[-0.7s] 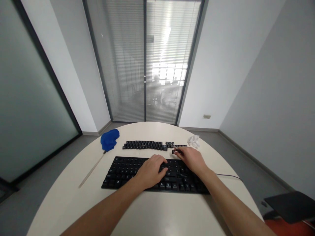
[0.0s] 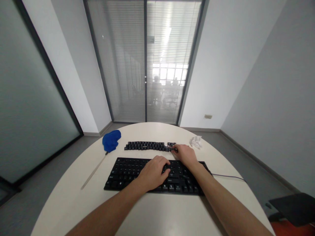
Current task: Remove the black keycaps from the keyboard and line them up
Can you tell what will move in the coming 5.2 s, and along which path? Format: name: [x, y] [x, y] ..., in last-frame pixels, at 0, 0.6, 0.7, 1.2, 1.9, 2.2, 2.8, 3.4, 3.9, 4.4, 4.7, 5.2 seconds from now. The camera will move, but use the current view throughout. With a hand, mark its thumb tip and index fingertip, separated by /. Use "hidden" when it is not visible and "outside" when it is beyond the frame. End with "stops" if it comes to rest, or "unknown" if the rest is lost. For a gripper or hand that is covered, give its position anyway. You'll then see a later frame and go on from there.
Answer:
wire keycap puller with black handle: [176, 149] [192, 144] [193, 150] [189, 158] [189, 158] [190, 157] [182, 157] [181, 157] [180, 156] [178, 158] [178, 159] [178, 164]
black keycap: hidden hidden hidden hidden hidden [186, 171] [176, 166] [172, 165] [173, 166] [172, 168] [171, 167] [170, 164]
right hand: [174, 151]/[173, 149] [185, 144]/[184, 152] [187, 149]/[187, 157] [182, 158]/[185, 165] [184, 159]/[184, 168] [184, 157]/[184, 166] [175, 156]/[175, 164] [174, 158]/[173, 164] [174, 158]/[170, 157] [172, 159]/[171, 163] [172, 160]/[171, 163] [173, 165]/[168, 162]

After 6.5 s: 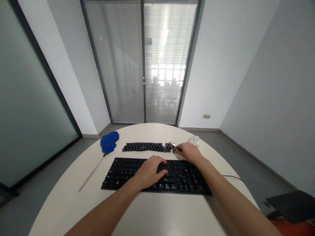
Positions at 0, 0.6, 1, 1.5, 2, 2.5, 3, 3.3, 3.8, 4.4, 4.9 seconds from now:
wire keycap puller with black handle: [178, 148] [177, 150] [179, 147] [193, 156] [191, 160] [191, 159] [192, 155] [180, 158] stops
black keycap: hidden hidden hidden hidden hidden hidden [184, 166] [170, 166] [167, 165] stops
left hand: [165, 171]/[166, 165] [166, 171]/[166, 165] [166, 171]/[166, 165] [170, 179]/[172, 164] [169, 178]/[171, 167] [169, 177]/[172, 167] [168, 175]/[171, 166] [167, 170]/[167, 164] [165, 166]/[166, 163] [167, 167]/[170, 166] [168, 168]/[168, 166]
right hand: [177, 151]/[178, 151] [175, 151]/[177, 152] [175, 149]/[178, 151] [185, 154]/[187, 159] [181, 162]/[185, 168] [185, 163]/[187, 169] [185, 155]/[185, 164] [172, 158]/[171, 164] [170, 158]/[168, 163] [171, 156]/[170, 164] [172, 156]/[171, 161]

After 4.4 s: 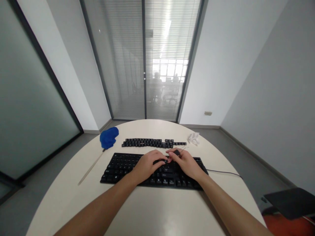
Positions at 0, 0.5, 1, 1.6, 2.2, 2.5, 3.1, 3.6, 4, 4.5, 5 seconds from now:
wire keycap puller with black handle: [176, 153] [177, 153] [175, 154] [179, 156] [185, 146] [180, 144] [179, 144] [182, 142] [192, 144] [192, 153] [192, 156]
black keycap: [166, 162] [165, 161] [163, 158] [168, 155] [180, 150] [176, 147] stops
left hand: [165, 162]/[168, 161] [166, 163]/[167, 162] [164, 161]/[164, 158] [165, 163]/[164, 156] [165, 167]/[167, 161] [165, 167]/[166, 162] [164, 167]/[166, 162] [166, 168]/[169, 159] [158, 160]/[161, 157] [164, 159]/[161, 160] [163, 158]/[162, 159]
right hand: [169, 152]/[169, 160] [171, 151]/[170, 157] [173, 155]/[168, 153] [171, 156]/[170, 153] [182, 150]/[182, 149] [179, 148]/[179, 147] [177, 147]/[177, 146] [177, 141]/[179, 145] [185, 141]/[183, 146] [182, 152]/[180, 153] [182, 158]/[180, 159]

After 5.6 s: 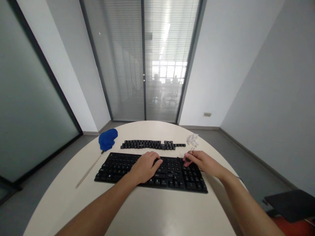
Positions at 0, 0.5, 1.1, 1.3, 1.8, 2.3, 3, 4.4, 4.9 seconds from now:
wire keycap puller with black handle: [189, 157] [181, 155] [177, 157] [177, 157] [175, 157] [177, 156] [172, 162] [184, 145] [184, 146]
black keycap: [185, 166] [175, 163] [166, 164] [166, 165] [166, 166] [165, 165] [164, 161] [178, 148] [177, 148]
left hand: [162, 160]/[161, 161] [164, 167]/[164, 161] [165, 167]/[165, 164] [165, 168]/[165, 164] [165, 169]/[168, 167] [165, 168]/[165, 165] [163, 165]/[162, 159] [163, 168]/[165, 168] [163, 168]/[164, 168]
right hand: [185, 154]/[184, 162] [178, 151]/[174, 155] [170, 156]/[165, 158] [171, 156]/[165, 157] [170, 156]/[165, 158] [171, 154]/[169, 158] [167, 165]/[163, 161] [180, 149]/[180, 147] [180, 149]/[179, 146]

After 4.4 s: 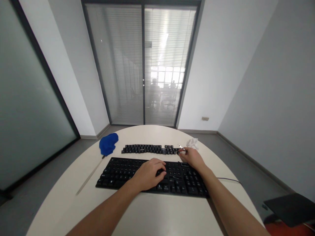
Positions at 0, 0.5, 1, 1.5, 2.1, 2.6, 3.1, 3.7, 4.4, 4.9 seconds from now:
wire keycap puller with black handle: [185, 149] [185, 150] [196, 146] [196, 160] [195, 162] [196, 161] [197, 158] [189, 167] [190, 164] [191, 164]
black keycap: hidden hidden hidden hidden hidden hidden [190, 171] [181, 169] hidden hidden
right hand: [181, 153]/[180, 151] [180, 153]/[179, 150] [197, 138]/[190, 144] [189, 157]/[192, 165] [185, 163]/[190, 169] [189, 163]/[192, 170] [191, 155]/[190, 165] [180, 170]/[177, 169] [183, 165]/[178, 165] [182, 165]/[178, 165]

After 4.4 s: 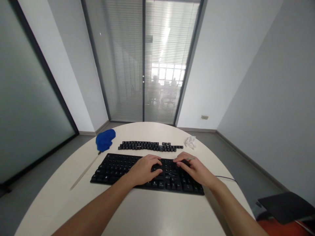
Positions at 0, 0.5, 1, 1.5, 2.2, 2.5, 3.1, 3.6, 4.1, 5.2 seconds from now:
wire keycap puller with black handle: [186, 162] [187, 162] [191, 158] [184, 166] [187, 165] [190, 157] [191, 151] [187, 150] [187, 149] [185, 148]
black keycap: hidden hidden hidden [177, 167] [179, 166] [181, 155] [184, 151] [180, 151] [179, 151] [177, 150]
right hand: [178, 162]/[174, 162] [178, 162]/[174, 163] [184, 155]/[180, 158] [178, 168]/[178, 169] [179, 167]/[182, 169] [183, 157]/[180, 155] [184, 153]/[184, 150] [182, 152]/[180, 149] [182, 152]/[181, 151] [179, 151]/[179, 149]

